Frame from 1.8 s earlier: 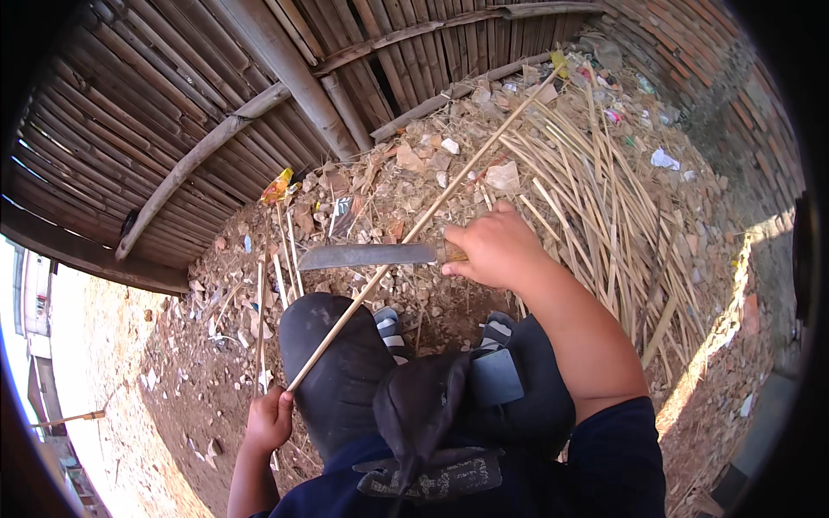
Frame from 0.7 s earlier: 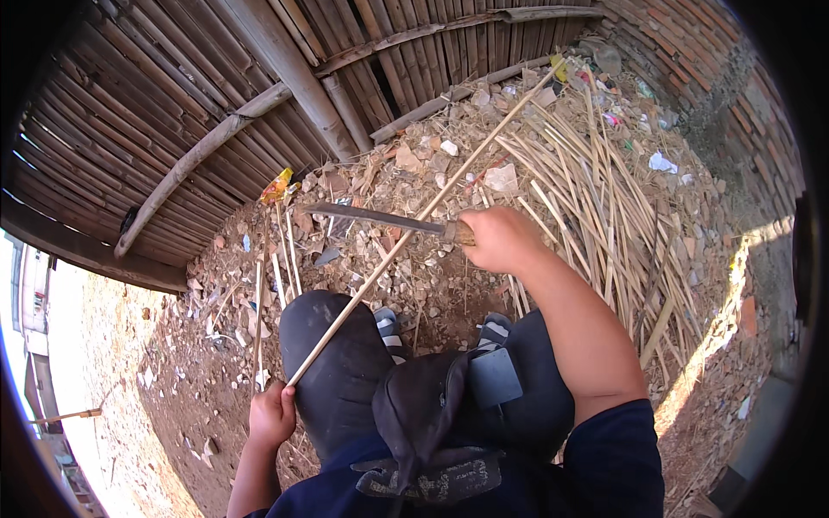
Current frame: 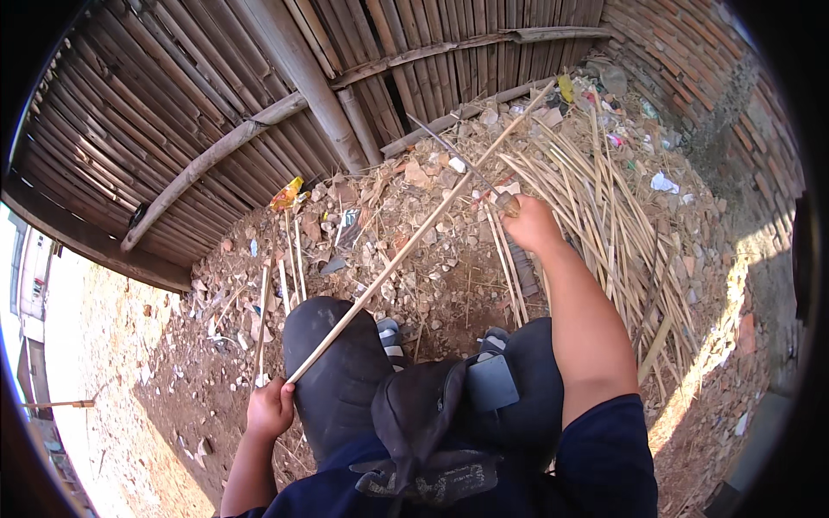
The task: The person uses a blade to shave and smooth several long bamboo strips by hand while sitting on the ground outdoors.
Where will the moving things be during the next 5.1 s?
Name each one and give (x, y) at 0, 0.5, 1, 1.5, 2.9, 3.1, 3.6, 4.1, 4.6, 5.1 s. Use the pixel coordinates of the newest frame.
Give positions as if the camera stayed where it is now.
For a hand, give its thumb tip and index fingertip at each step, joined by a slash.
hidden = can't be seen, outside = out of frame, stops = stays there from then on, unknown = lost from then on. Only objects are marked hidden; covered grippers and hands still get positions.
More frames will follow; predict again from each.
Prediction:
machete with wooden handle: (460, 157) (462, 154) (444, 179) (432, 195) (364, 262) (423, 181) (425, 176) (491, 121) (540, 127) (529, 124)
long thin bamboo strip: (417, 236) (422, 236) (412, 247) (415, 248) (423, 236) (417, 233) (419, 216) (431, 233) (446, 244) (471, 214)
left hand: (289, 384)/(283, 396) (286, 383)/(280, 395) (286, 386)/(278, 400) (286, 388)/(277, 401) (294, 381)/(285, 392) (294, 376)/(284, 389) (294, 374)/(286, 387) (281, 405)/(276, 418) (284, 421)/(278, 423) (396, 336)/(376, 298)
right hand: (505, 215)/(507, 209) (499, 219)/(502, 212) (494, 232)/(495, 218) (481, 239)/(488, 230) (447, 272)/(447, 260) (475, 234)/(476, 226) (479, 229)/(480, 217) (494, 197)/(500, 204) (505, 179)/(502, 182) (494, 187)/(494, 186)

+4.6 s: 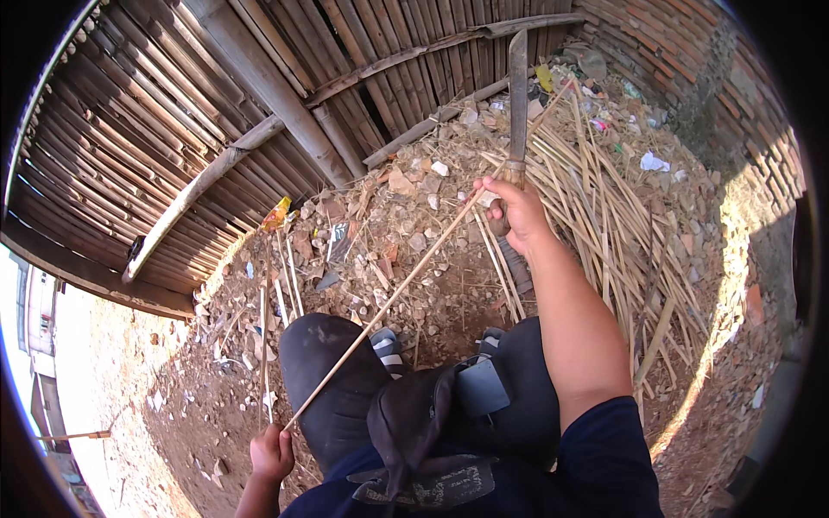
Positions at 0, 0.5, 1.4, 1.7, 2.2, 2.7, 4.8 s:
machete with wooden handle: (517, 123) (504, 122) (388, 197) (355, 241) (391, 186) (391, 173) (376, 206)
long thin bamboo strip: (431, 251) (452, 219) (407, 220) (399, 228) (402, 228) (393, 214) (405, 229)
left hand: (288, 433)/(283, 436) (386, 346)/(366, 310) (393, 328)/(374, 319) (393, 329)/(369, 317) (395, 332)/(370, 315) (384, 326)/(360, 314) (395, 325)/(379, 319)
right hand: (485, 179)/(483, 183) (473, 190)/(474, 188) (447, 243)/(452, 229) (432, 260)/(432, 244) (448, 230)/(453, 220) (440, 229)/(450, 201) (441, 243)/(440, 224)

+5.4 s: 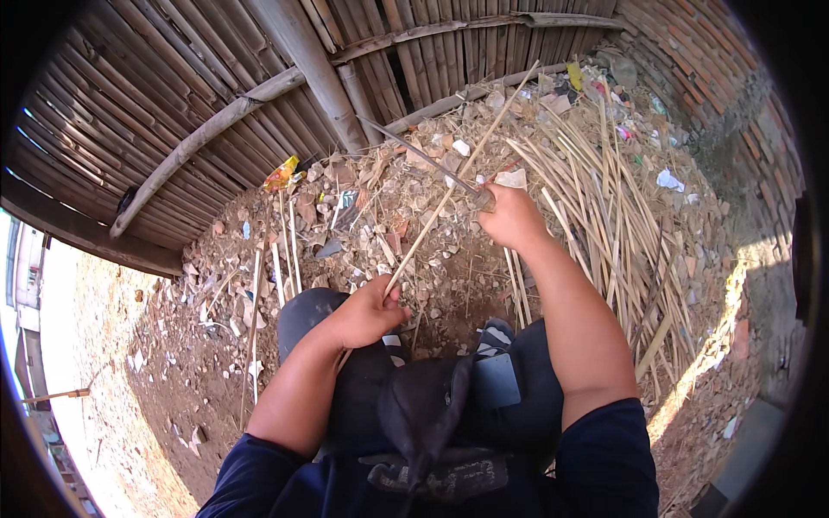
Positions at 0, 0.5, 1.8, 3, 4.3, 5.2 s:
machete with wooden handle: (427, 159) (370, 235) (386, 205) (512, 117) (375, 235) (391, 216)
long thin bamboo strip: (437, 214) (431, 215) (429, 213) (464, 207) (417, 231) (423, 237)
left hand: (410, 313)/(392, 304) (407, 314)/(393, 304) (407, 314)/(389, 302) (410, 311)/(405, 317) (426, 284)/(410, 284) (434, 295)/(415, 291)
right hand: (482, 215)/(481, 193) (454, 257)/(450, 241) (464, 234)/(459, 213) (480, 186)/(476, 185) (459, 253)/(457, 232) (474, 233)/(469, 218)

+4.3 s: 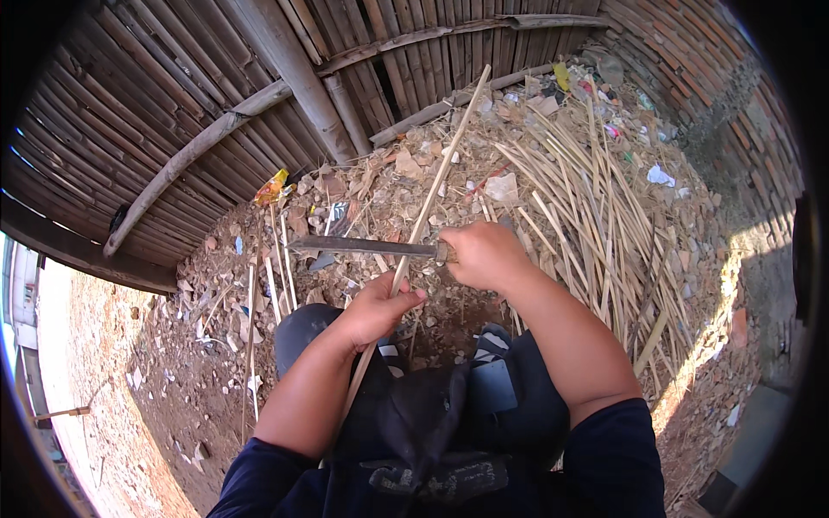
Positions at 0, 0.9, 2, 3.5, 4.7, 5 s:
machete with wooden handle: (370, 246) (386, 226) (409, 203) (352, 257) (357, 259) (377, 249)
long thin bamboo strip: (413, 241) (419, 247) (430, 258) (352, 277) (364, 301) (370, 310)
left hand: (423, 294)/(407, 295) (432, 305)/(412, 301) (417, 345)/(399, 340) (314, 402)/(304, 396) (313, 412)/(301, 419) (316, 409)/(305, 416)
right hand: (456, 262)/(453, 241) (470, 241)/(464, 226) (495, 238)/(488, 209) (437, 280)/(428, 260) (439, 268)/(431, 249) (450, 269)/(448, 254)

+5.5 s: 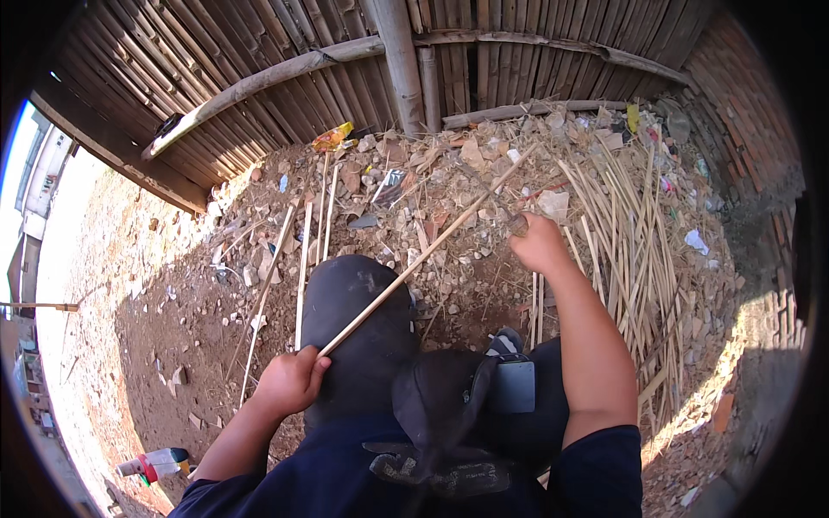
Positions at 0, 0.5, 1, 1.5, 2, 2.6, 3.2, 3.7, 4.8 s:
machete with wooden handle: (486, 189) (492, 185) (432, 207) (417, 217) (401, 233) (436, 192) (426, 199) (468, 179) (423, 213)
right hand: (510, 241)/(512, 228) (513, 238)/(519, 215) (493, 254)/(500, 235) (482, 260)/(488, 241) (475, 265)/(476, 245) (489, 248)/(492, 234) (485, 249)/(489, 229) (511, 237)/(517, 214) (485, 257)/(487, 244)

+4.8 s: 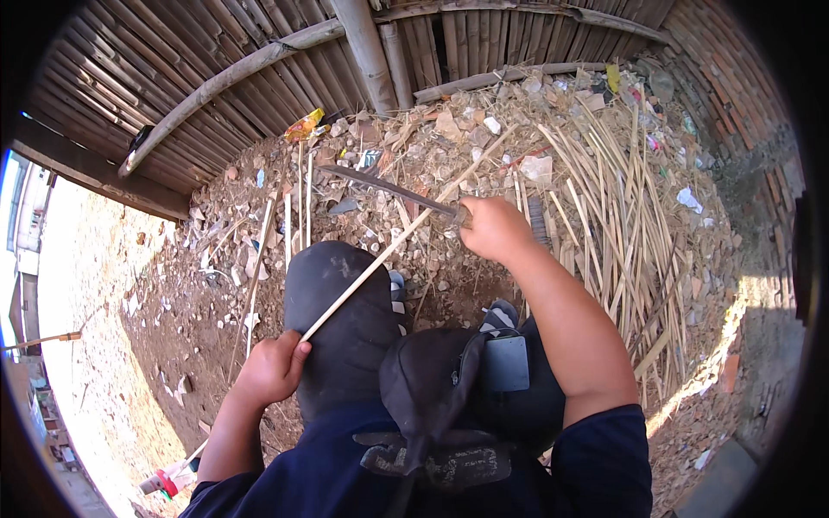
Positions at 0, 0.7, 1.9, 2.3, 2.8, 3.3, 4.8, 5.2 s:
machete with wooden handle: (398, 190) (414, 168) (430, 165) (422, 172) (425, 182) (441, 170) (436, 169) (479, 131)
long thin bamboo strip: (376, 263) (377, 259) (371, 264) (375, 263) (375, 274) (392, 244) (369, 255) (369, 254)
left hand: (308, 346)/(295, 350) (305, 345)/(294, 351) (305, 340)/(297, 352) (306, 345)/(295, 354) (303, 342)/(289, 348) (299, 342)/(287, 347) (299, 316)/(286, 323) (296, 317)/(282, 326)
right hand: (467, 230)/(469, 216) (484, 217)/(485, 197) (482, 225)/(483, 205) (487, 222)/(482, 200) (499, 226)/(497, 202) (511, 221)/(512, 201) (497, 220)/(501, 206) (515, 206)/(518, 188)

